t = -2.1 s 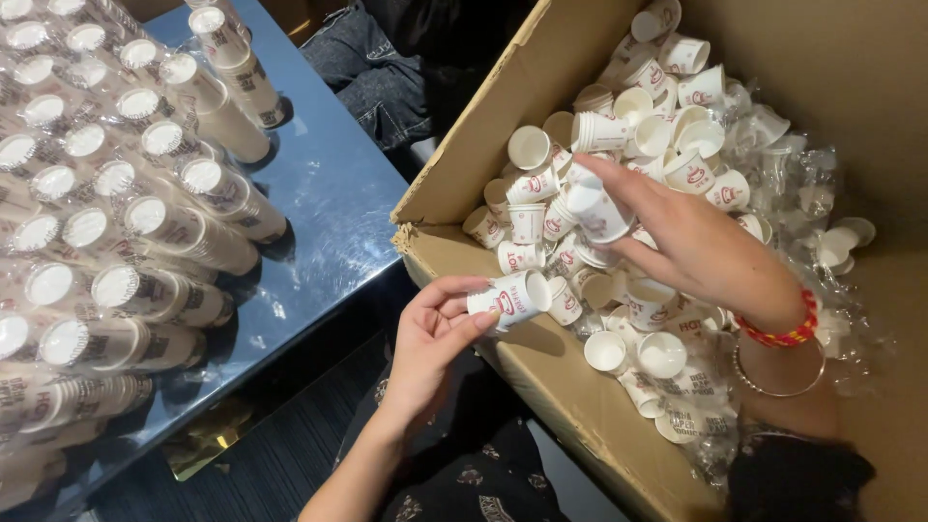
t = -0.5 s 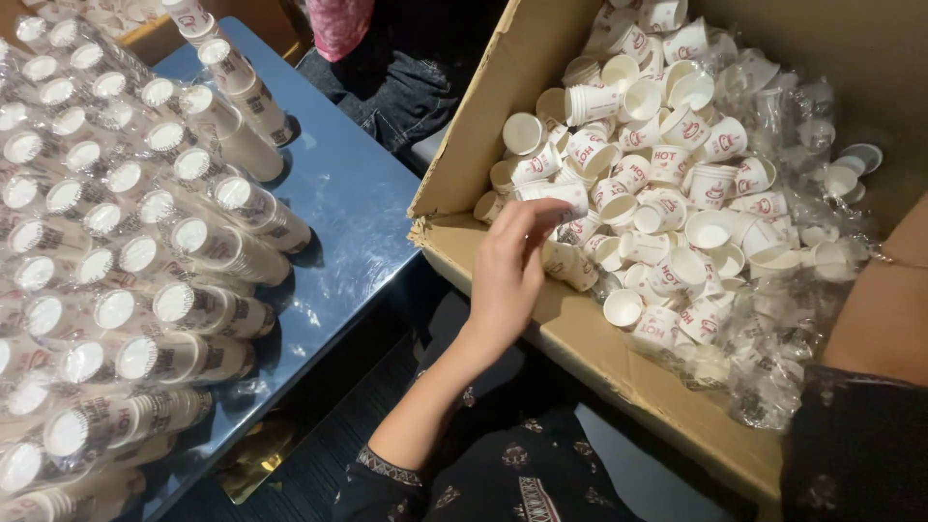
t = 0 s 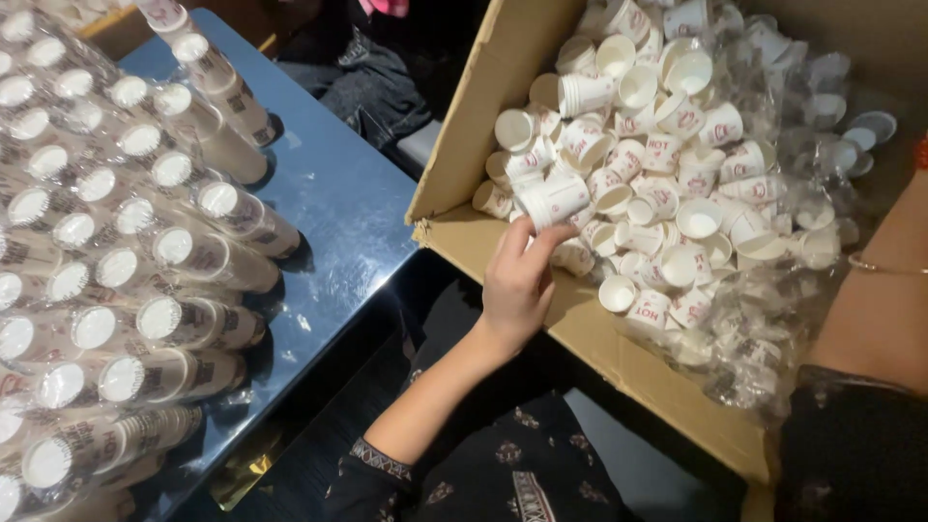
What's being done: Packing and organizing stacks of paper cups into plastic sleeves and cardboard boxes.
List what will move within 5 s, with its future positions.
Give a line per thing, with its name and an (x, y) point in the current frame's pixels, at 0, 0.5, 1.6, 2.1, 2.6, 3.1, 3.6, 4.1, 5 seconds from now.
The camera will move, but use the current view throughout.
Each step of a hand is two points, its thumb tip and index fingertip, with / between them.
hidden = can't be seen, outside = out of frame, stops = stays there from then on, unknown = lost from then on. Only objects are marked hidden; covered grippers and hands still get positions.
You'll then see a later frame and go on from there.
tall stack of white paper cups: (552, 199) (519, 198) (508, 266) (522, 308) (539, 300) (536, 298) (533, 298) stops
short stack of white paper cups: hidden hidden hidden hidden (541, 191) (566, 175) (580, 204) hidden hidden
left hand: (537, 265)/(570, 229) (511, 236)/(516, 221) (503, 294)/(484, 241) (536, 332)/(523, 279) (556, 323)/(532, 278) (555, 321)/(527, 277) (551, 321)/(523, 278) stops

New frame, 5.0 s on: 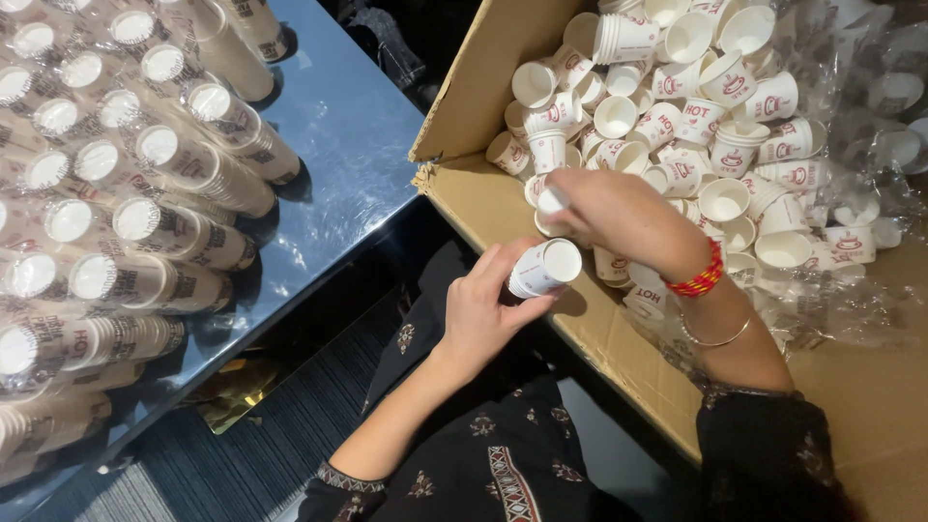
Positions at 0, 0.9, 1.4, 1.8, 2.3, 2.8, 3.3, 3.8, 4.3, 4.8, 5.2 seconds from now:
tall stack of white paper cups: (544, 270) (545, 267) (524, 258) (529, 255) (532, 256) (537, 256) (534, 253) (531, 251) (539, 251) stops
short stack of white paper cups: hidden hidden (575, 135) (594, 141) hidden hidden hidden hidden hidden hidden hidden
short stack of white paper cups: hidden hidden (547, 190) (547, 190) (551, 193) (555, 195) (590, 179) hidden hidden hidden hidden
white paper cup with red print: hidden hidden hidden hidden hidden hidden hidden hidden (585, 142) (631, 149) (572, 179)
left hand: (557, 295)/(537, 242) (559, 294)/(531, 245) (539, 281)/(519, 233) (540, 281)/(519, 231) (548, 284)/(521, 221) (550, 282)/(530, 230) (548, 280)/(526, 229) (537, 279)/(522, 226) (544, 278)/(527, 227) stops
right hand: (554, 219)/(553, 186) (562, 229)/(541, 212) (571, 150)/(594, 112) (589, 146)/(592, 107) (549, 247)/(516, 208) (558, 214)/(546, 192) (596, 177)/(592, 158) (570, 165)/(560, 133) (579, 169)/(587, 115) (607, 178)/(623, 130) (573, 189)/(576, 159)

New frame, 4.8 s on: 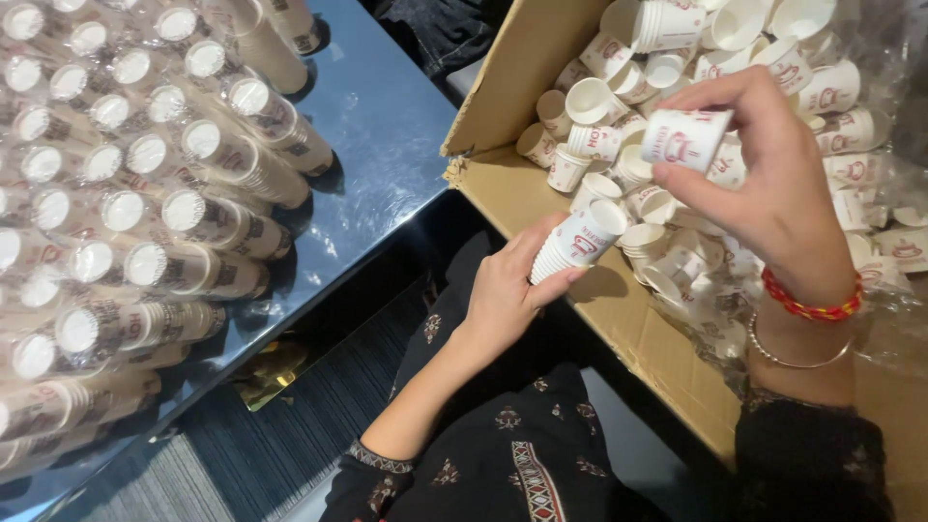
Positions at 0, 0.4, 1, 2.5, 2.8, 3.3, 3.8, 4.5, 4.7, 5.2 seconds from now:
tall stack of white paper cups: (577, 242) (578, 242) (583, 237) (613, 234) (614, 233) (609, 234) (620, 224) (618, 224) (614, 227) (597, 213)
white paper cup with red print: (686, 141) (619, 172) hidden hidden hidden hidden hidden hidden hidden hidden
short stack of white paper cups: hidden hidden hidden hidden hidden hidden hidden (728, 102) (695, 137) (622, 172)
left hand: (581, 271)/(565, 219) (583, 270)/(567, 216) (584, 269)/(566, 214) (627, 261)/(609, 184) (627, 254)/(607, 190) (623, 251)/(602, 185) (634, 258)/(601, 182) (624, 252)/(594, 188) (624, 253)/(593, 188) (615, 246)/(565, 179)
right hand: (657, 171)/(677, 120) (620, 183)/(625, 151) (617, 174)/(612, 160) (639, 218)/(621, 160) (607, 170)/(618, 125) (716, 131)/(686, 116) (664, 165)/(619, 155) (688, 139)/(705, 70) (697, 147)/(679, 106) (636, 186)/(626, 114)

